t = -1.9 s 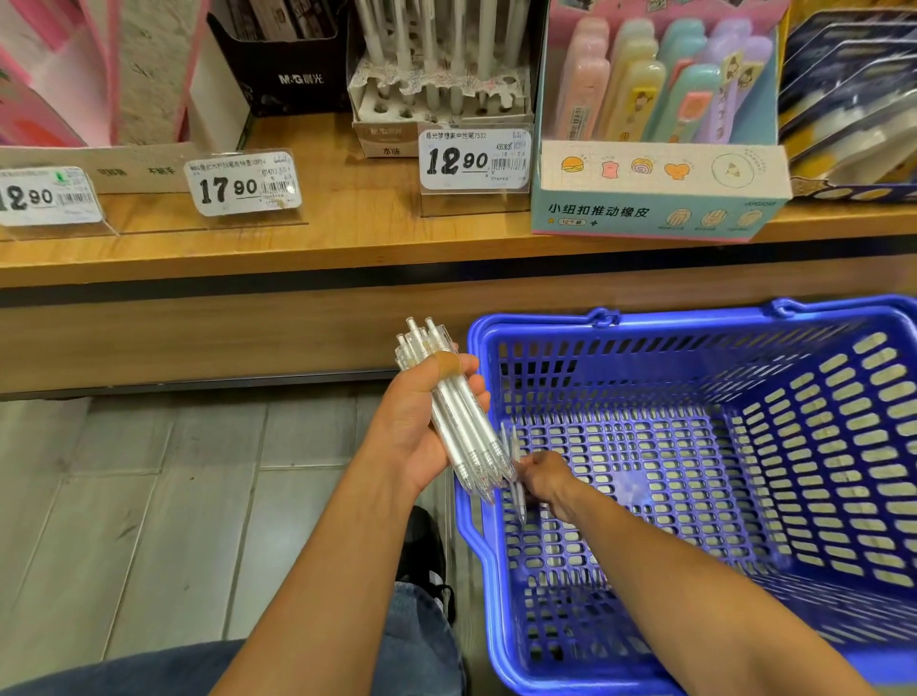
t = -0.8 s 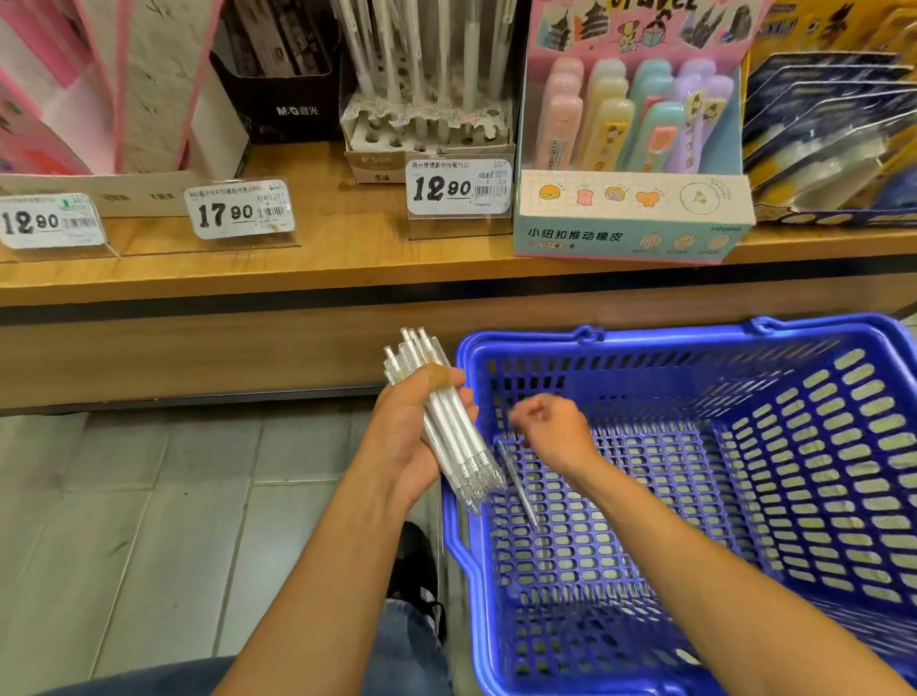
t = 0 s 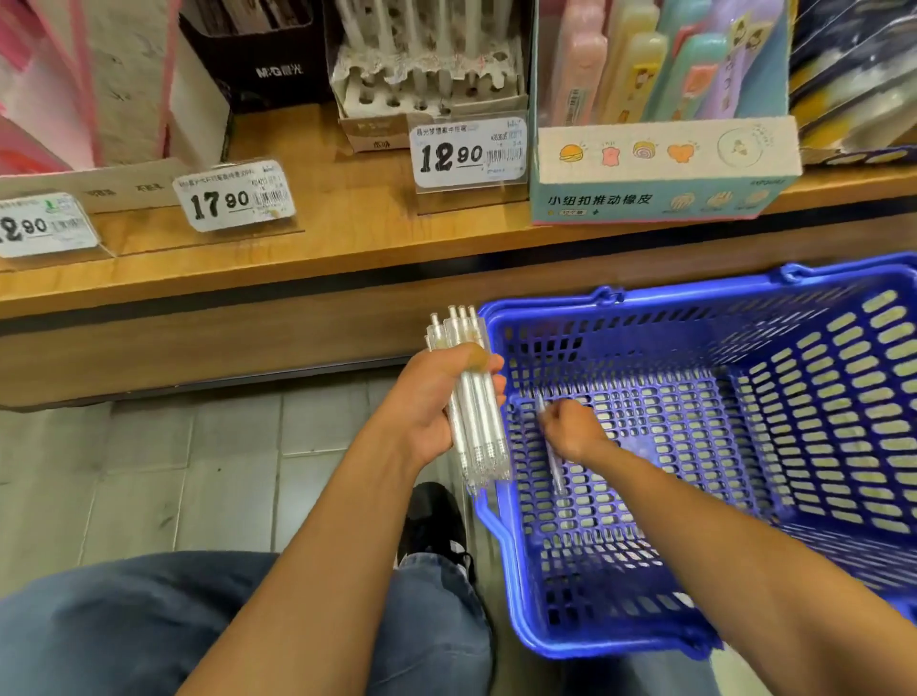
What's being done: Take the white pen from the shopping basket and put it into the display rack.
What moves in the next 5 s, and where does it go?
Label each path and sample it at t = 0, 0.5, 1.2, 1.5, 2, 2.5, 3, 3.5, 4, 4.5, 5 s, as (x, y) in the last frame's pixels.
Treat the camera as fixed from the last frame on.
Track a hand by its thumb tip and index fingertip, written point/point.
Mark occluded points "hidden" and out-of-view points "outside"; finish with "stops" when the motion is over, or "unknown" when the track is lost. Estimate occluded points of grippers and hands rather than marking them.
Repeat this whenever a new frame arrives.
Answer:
bunch of white pens: (471, 399) (425, 358) hidden hidden hidden hidden hidden hidden hidden hidden hidden
white pen: (552, 446) (729, 374) hidden hidden hidden hidden hidden hidden hidden hidden hidden
left hand: (496, 370)/(503, 370) (491, 315)/(487, 316) unknown
right hand: (542, 412)/(549, 431) (664, 363)/(673, 367) unknown

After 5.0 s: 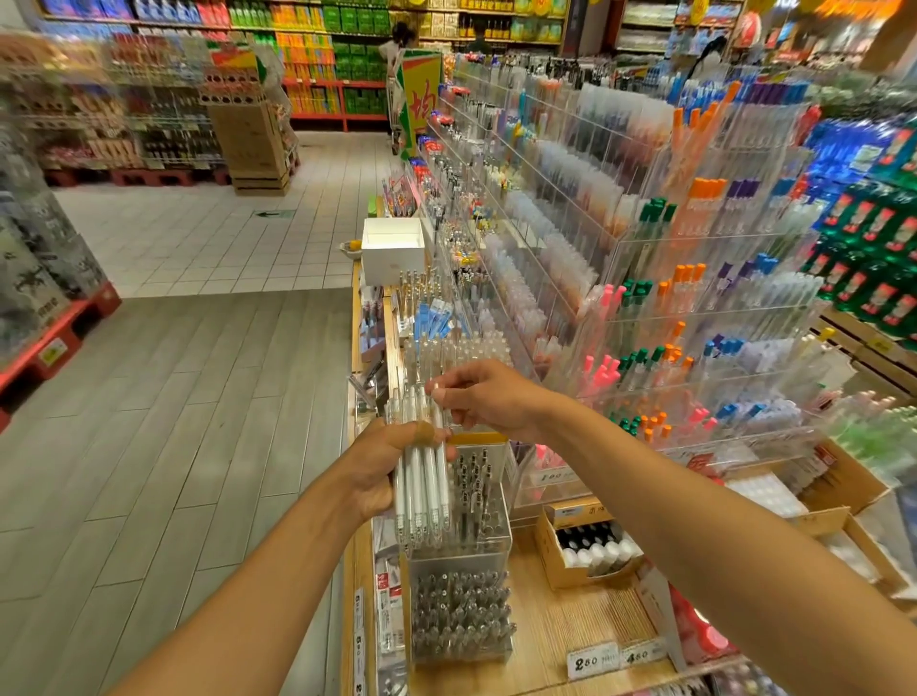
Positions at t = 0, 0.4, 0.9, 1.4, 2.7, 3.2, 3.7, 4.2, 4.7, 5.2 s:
bunch of white pens: (421, 471) (401, 474) (386, 476) (387, 472) (385, 468) (381, 466) (386, 469) (391, 470) (391, 473) (375, 478)
white pen: (440, 452) (446, 413) (448, 371) (442, 379) hidden hidden hidden hidden hidden hidden
white pen: hidden hidden hidden hidden (432, 385) (439, 360) (441, 377) hidden hidden hidden
white pen: hidden hidden hidden hidden hidden hidden hidden hidden (409, 462) (428, 365)
left hand: (447, 445)/(450, 442) (433, 439)/(438, 441) (413, 440)/(414, 442) (413, 435)/(415, 434) (412, 431)/(413, 433) (399, 428)/(406, 430) (406, 431)/(420, 432) (409, 437)/(408, 432) (417, 437)/(420, 432) (395, 442)/(395, 442)
right hand: (435, 399)/(434, 403) (454, 356)/(460, 357) (453, 336)/(459, 333) (435, 355)/(443, 352) (449, 321)/(451, 335) (444, 314)/(443, 319) (439, 346)/(439, 346) (426, 354)/(425, 342) (392, 401)/(407, 414) (448, 317)/(443, 320)

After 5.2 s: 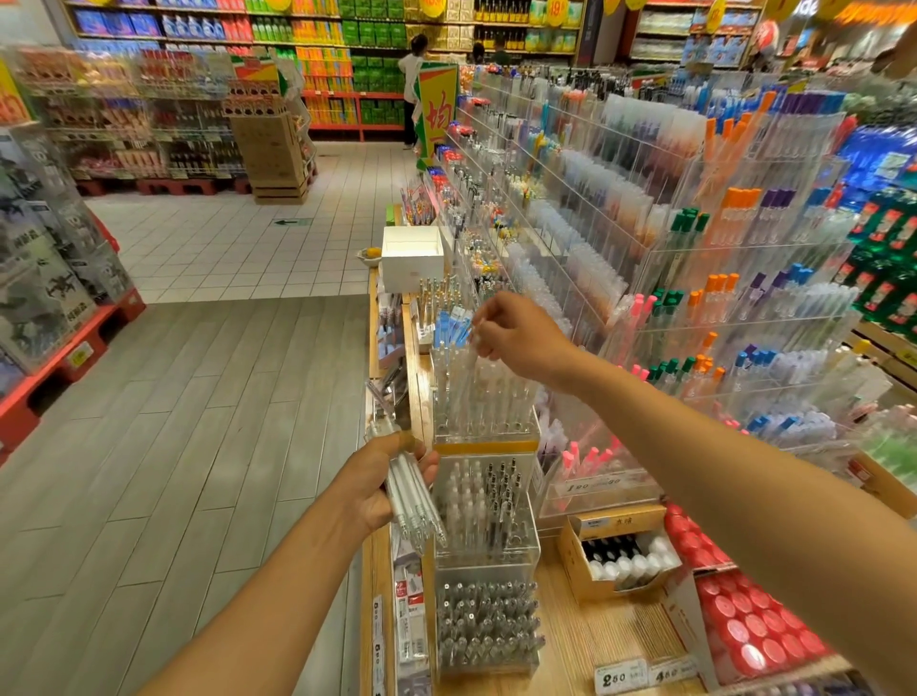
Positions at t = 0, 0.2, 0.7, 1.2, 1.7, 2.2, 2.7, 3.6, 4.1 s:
white pen: hidden hidden hidden hidden (433, 475) (449, 464) (453, 381) (439, 391) hidden
left hand: (427, 449)/(427, 449) (424, 452)/(427, 453) (424, 446)/(432, 447) (435, 444)/(440, 444) (448, 445)/(449, 436) (452, 451)/(470, 441) (423, 452)/(421, 453) (419, 429)/(418, 443) (443, 437)/(439, 443)
right hand: (482, 326)/(477, 329) (467, 330)/(466, 331) (464, 336)/(461, 336) (441, 362)/(434, 348) (422, 415)/(432, 429) (438, 399)/(452, 416) (465, 330)/(465, 331) (436, 365)/(432, 360) (415, 387)/(415, 379)

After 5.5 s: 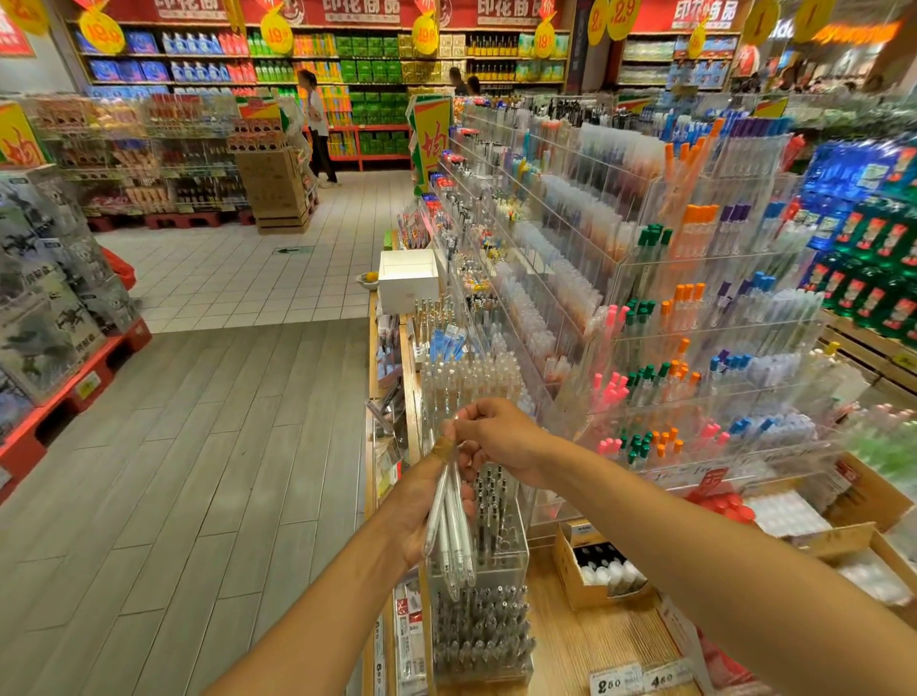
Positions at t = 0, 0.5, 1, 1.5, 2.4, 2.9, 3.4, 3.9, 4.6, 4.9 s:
white pen: (438, 495) (495, 422) (521, 396) (516, 409) hidden hidden hidden hidden hidden hidden
white pen: hidden hidden hidden hidden (468, 498) (517, 426) (519, 402) (507, 410) hidden hidden
left hand: (458, 426)/(481, 458) (462, 465)/(468, 477) (470, 477)/(477, 480) (474, 469)/(486, 477) (487, 458)/(496, 465) (473, 463)/(483, 473) (468, 480)/(475, 483) (466, 474)/(478, 482) (475, 467)/(484, 471) (485, 466)/(491, 473)
right hand: (448, 431)/(452, 437) (515, 374)/(516, 377) (525, 364)/(530, 368) (507, 386)/(518, 388) (484, 443)/(483, 448) (546, 376)/(547, 382) (519, 373)/(533, 377) (493, 384)/(505, 379) (480, 422)/(482, 425) (474, 447)/(477, 455)

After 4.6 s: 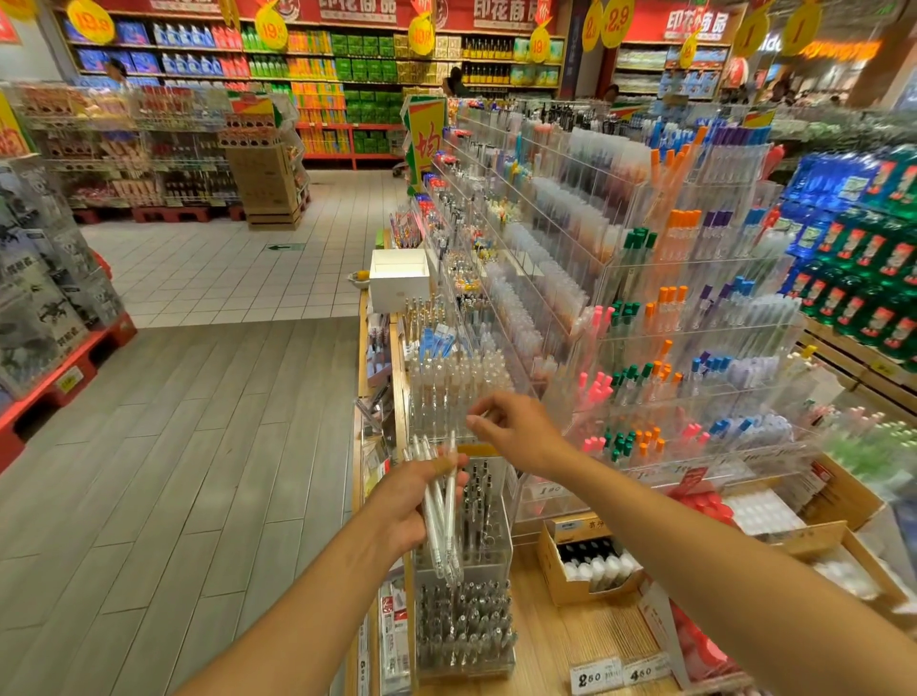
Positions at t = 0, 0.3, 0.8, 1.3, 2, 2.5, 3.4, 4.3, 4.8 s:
bunch of white pens: (438, 511) (441, 516) (431, 528) (433, 525) (437, 524) (445, 538) (434, 518) (425, 503) (422, 508)
white pen: (451, 491) (458, 502) (494, 395) (489, 400) hidden hidden hidden hidden hidden
white pen: hidden hidden hidden hidden hidden (435, 524) (472, 399) hidden hidden
left hand: (461, 462)/(470, 467) (471, 461)/(477, 469) (452, 463)/(449, 479) (448, 465)/(445, 481) (464, 463)/(463, 465) (487, 478)/(479, 473) (444, 473)/(442, 466) (446, 442)/(455, 452) (420, 444)/(433, 454)
right hand: (466, 418)/(468, 421) (460, 443)/(463, 450) (514, 352)/(515, 355) (486, 376)/(486, 375) (433, 419)/(446, 424) (440, 444)/(447, 454) (471, 364)/(468, 370) (430, 408)/(439, 413) (458, 395)/(456, 407)

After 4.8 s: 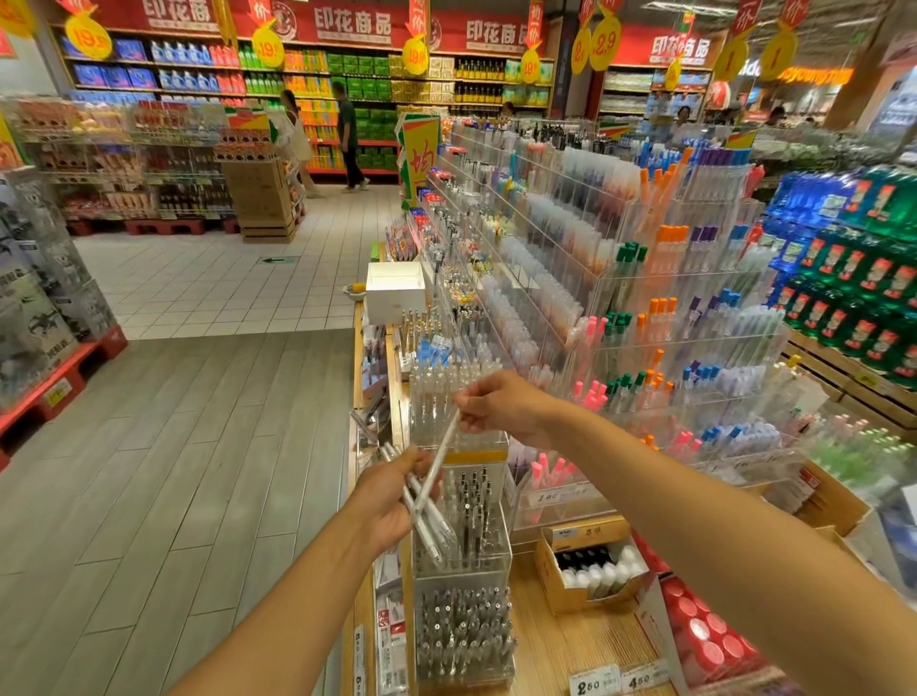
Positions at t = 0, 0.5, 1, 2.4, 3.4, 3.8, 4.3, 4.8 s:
bunch of white pens: (424, 514) (415, 511) (407, 508) (413, 509) (404, 512) (409, 508) (416, 511) (390, 520)
white pen: (437, 462) (465, 399) (453, 408) hidden hidden hidden hidden hidden
white pen: hidden hidden hidden hidden hidden (415, 496) (427, 482) (441, 392)
left hand: (422, 450)/(434, 460) (416, 463)/(429, 459) (419, 456)/(428, 456) (416, 442)/(436, 443) (405, 457)/(416, 454) (422, 453)/(437, 448) (430, 443)/(450, 446) (389, 449)/(398, 461)
right hand: (459, 402)/(457, 413) (475, 359)/(467, 363) (461, 382)/(451, 381) (453, 369)/(457, 376) (430, 388)/(438, 381) (415, 405)/(407, 397) (421, 427)/(430, 439) (447, 346)/(447, 352)

